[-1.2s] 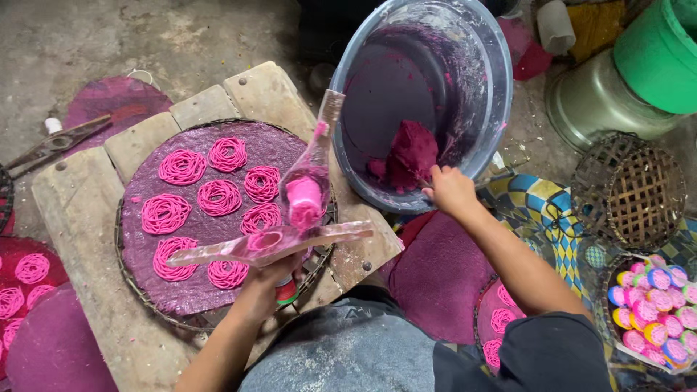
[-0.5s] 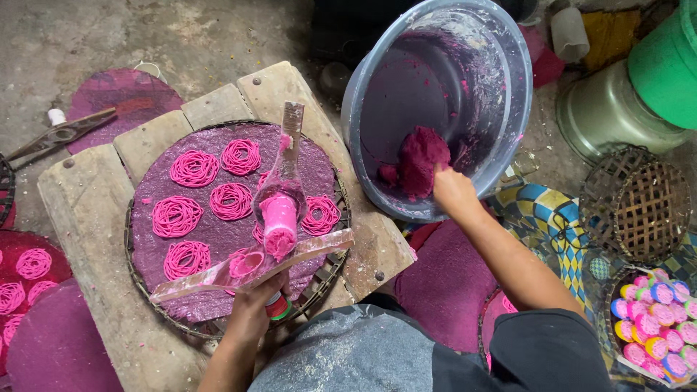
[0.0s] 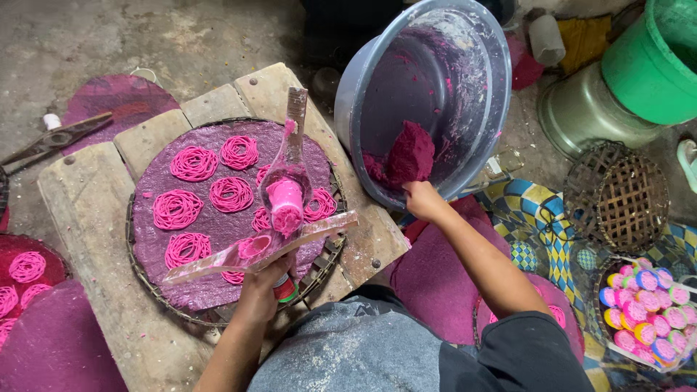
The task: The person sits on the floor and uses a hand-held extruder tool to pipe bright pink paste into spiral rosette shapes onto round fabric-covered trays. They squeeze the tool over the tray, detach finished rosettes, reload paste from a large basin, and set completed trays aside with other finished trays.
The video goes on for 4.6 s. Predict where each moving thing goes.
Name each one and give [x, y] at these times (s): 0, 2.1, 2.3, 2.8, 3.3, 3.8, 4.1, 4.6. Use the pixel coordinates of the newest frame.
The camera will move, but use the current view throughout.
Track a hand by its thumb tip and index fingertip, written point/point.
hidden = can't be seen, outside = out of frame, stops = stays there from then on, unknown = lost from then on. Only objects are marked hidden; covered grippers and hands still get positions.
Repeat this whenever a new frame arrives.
wooden hand-held extruder press: [272, 225] [77, 232] [128, 218] [113, 213] [175, 214] [152, 215] [162, 231] [141, 241]
paste-covered spatula: [405, 187] [170, 189] [155, 204] [201, 203] [220, 197] [194, 177] [188, 212] [246, 189]
left hand: [287, 263]/[290, 252] [124, 253]/[47, 246] [144, 240]/[70, 227] [149, 236]/[52, 208] [167, 228]/[114, 196] [186, 247]/[170, 228] [190, 244]/[166, 217] [162, 245]/[123, 208]
right hand: [401, 191]/[395, 186] [222, 205]/[201, 180] [205, 220]/[175, 197] [236, 216]/[206, 198] [221, 202]/[211, 197] [213, 191]/[175, 177] [213, 213]/[174, 204] [206, 230]/[188, 214]

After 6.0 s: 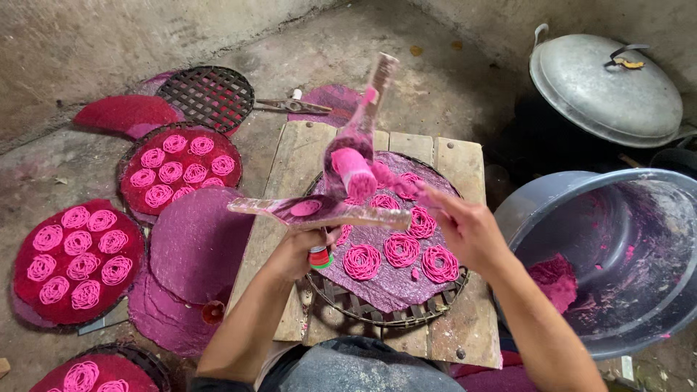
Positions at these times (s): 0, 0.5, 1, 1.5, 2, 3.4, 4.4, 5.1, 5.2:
wooden hand-held extruder press: [332, 191] [386, 209] [375, 198] [434, 305] [371, 286] [480, 249] [437, 245] [444, 233] [449, 235]
paste-covered spatula: [414, 191] [455, 216] [587, 321] [530, 342] stops
left hand: [327, 237]/[334, 228] [389, 229]/[388, 188] [373, 241]/[374, 226] [408, 338]/[415, 309] [365, 305]/[371, 285] unknown
right hand: [430, 217]/[416, 192] [470, 240]/[465, 218] [583, 334]/[607, 316] [494, 303]/[528, 256] [402, 314]/[390, 254] [468, 315]/[458, 278] [475, 262]/[464, 293] [479, 249]/[470, 272] [479, 252]/[471, 272]

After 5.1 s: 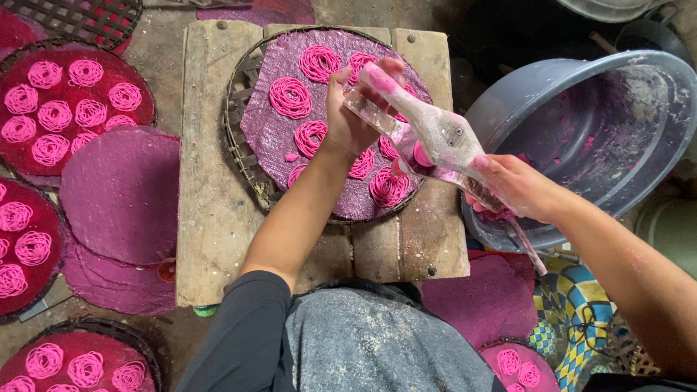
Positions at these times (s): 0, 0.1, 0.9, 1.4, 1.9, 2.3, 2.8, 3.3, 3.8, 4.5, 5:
wooden hand-held extruder press: [438, 142] [442, 143] [359, 261] [218, 224] [154, 203] [95, 241] [124, 222] [100, 238] [117, 208] [119, 232] [123, 229]
round purple fabric sheet: [481, 297] [481, 297] [481, 297] [493, 320] [476, 295] [476, 295] [488, 309] [553, 127] [355, 51] [389, 14] [344, 111]
left hand: [352, 67]/[386, 66] [364, 78]/[409, 95] [372, 255]/[385, 224] [263, 246]/[254, 233] [224, 207]/[212, 193] [171, 230]/[148, 221] [162, 236]/[159, 239] [176, 229]/[162, 220] [160, 213]/[133, 198] [174, 221]/[157, 209] [192, 216]/[176, 202]
right hand: [480, 155]/[465, 182] [479, 158]/[466, 182] [538, 276]/[498, 243] [435, 304]/[469, 306] [601, 302]/[583, 284] [493, 259]/[531, 279] [551, 295]/[533, 298] [531, 141]/[530, 135] [339, 64]/[349, 65] [372, 1]/[373, 2] [286, 157]/[277, 133]

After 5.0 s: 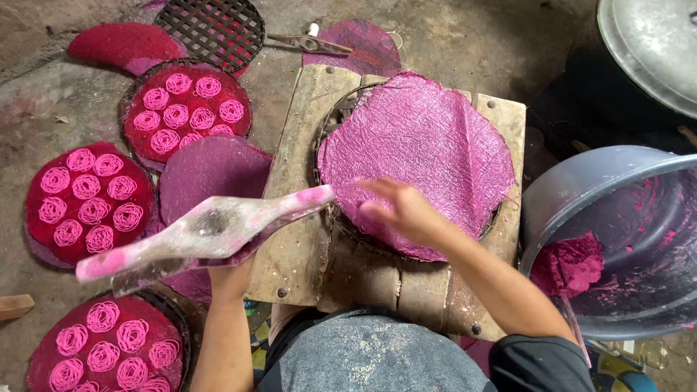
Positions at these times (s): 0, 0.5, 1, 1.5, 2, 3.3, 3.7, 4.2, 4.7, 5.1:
wooden hand-held extruder press: [212, 231] [402, 154] [387, 145] [370, 128] [379, 127] [359, 94] [358, 93] [372, 84] [381, 96] [382, 70]
left hand: [267, 233]/[258, 218] [394, 207]/[394, 160] [284, 86]/[306, 92] [275, 70]/[297, 79] [290, 68]/[320, 71] [260, 38]/[290, 47] [260, 35]/[293, 46] [321, 61]/[351, 82] [293, 23]/[331, 24] outside/[320, 16]
right hand: [365, 200]/[359, 176] [460, 191]/[439, 196] [440, 156]/[431, 174] [404, 141]/[414, 167] [412, 138]/[418, 152] [389, 101]/[398, 124] [390, 101]/[402, 124] [397, 93]/[397, 97] [425, 95]/[421, 131] [411, 76]/[416, 88]

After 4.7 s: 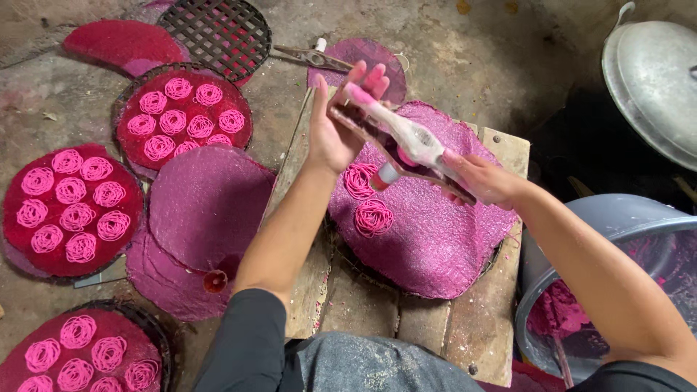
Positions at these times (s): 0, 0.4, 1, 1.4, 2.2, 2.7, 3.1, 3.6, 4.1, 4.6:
wooden hand-held extruder press: [406, 147] [407, 118] [422, 104] [434, 105] outside outside [559, 368] [470, 291] [449, 286] [498, 281]
paste-covered spatula: [562, 357] [562, 357] [562, 357] [562, 357] [562, 357] [562, 357] [562, 357] [608, 355] [529, 353] [607, 387]
left hand: [321, 68]/[362, 72] [321, 30]/[349, 60] [341, 31]/[364, 51] [393, 67]/[419, 100] outside outside/[495, 384] outside [457, 328]/[458, 326] [439, 320]/[441, 318] [507, 305]/[511, 282]
right hand: [451, 147]/[441, 180] [436, 124]/[437, 133] [451, 113]/[452, 118] [460, 114]/[457, 121] outside/[543, 358] outside outside [623, 381]/[622, 376] [547, 382]/[543, 373] outside

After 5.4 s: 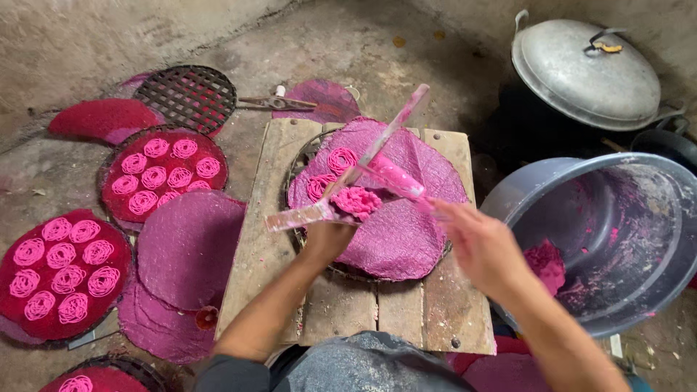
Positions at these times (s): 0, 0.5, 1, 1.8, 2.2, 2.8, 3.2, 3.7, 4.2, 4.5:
wooden hand-held extruder press: [348, 191] [346, 174] [368, 212] [333, 208] [323, 193] [351, 182] [355, 206] [380, 198] [472, 217] [471, 217]
paste-covered spatula: [430, 207] [387, 212] [422, 223] [402, 219] [415, 208] [384, 220] [442, 192] [468, 196] [524, 230] [554, 264]
left hand: [364, 211]/[358, 190] [356, 195]/[345, 165] [370, 227]/[371, 190] [352, 228]/[345, 192] [338, 210]/[331, 180] [349, 205]/[338, 171] [342, 239]/[350, 224] [378, 234]/[373, 185] [466, 259]/[467, 194] [464, 261]/[469, 229]
right hand: [438, 232]/[430, 207] [402, 238]/[396, 213] [402, 237]/[406, 229] [422, 235]/[410, 212] [425, 223]/[415, 198] [397, 244]/[387, 221] [465, 214]/[455, 190] [487, 221]/[480, 202] [534, 253]/[534, 232] [571, 285]/[571, 264]

